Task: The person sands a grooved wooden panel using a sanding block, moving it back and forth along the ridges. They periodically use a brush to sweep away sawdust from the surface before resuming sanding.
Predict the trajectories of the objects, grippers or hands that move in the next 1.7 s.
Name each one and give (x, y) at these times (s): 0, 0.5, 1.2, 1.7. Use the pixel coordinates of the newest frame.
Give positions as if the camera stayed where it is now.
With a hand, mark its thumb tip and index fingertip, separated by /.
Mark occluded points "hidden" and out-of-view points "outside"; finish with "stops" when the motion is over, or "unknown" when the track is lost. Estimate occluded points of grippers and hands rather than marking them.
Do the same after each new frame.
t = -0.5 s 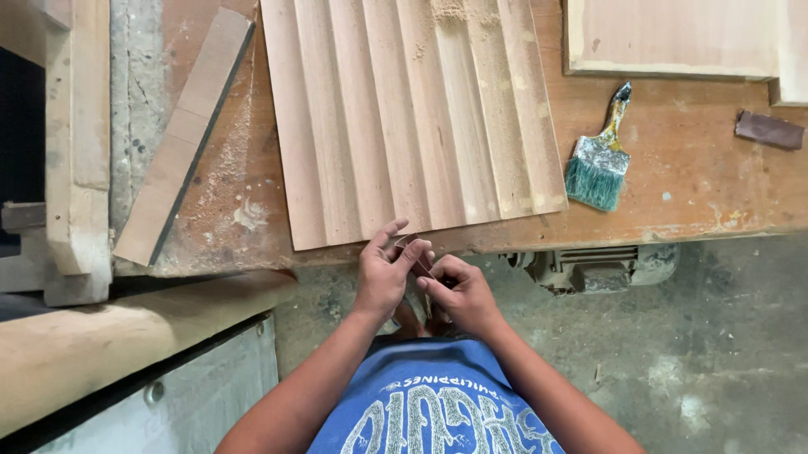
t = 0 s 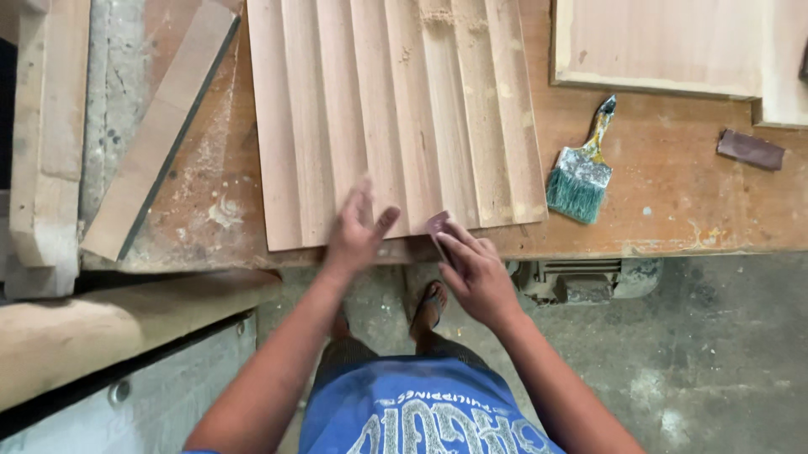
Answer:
small dark reddish-brown sandpaper piece: (442, 233) (455, 201) (458, 182) (456, 143)
left hand: (404, 209)/(369, 179) (357, 147)/(319, 109) (385, 142)/(341, 99) (386, 139)/(341, 95)
right hand: (440, 266)/(437, 234) (423, 246)/(450, 203) (410, 250)/(450, 182) (400, 198)/(449, 143)

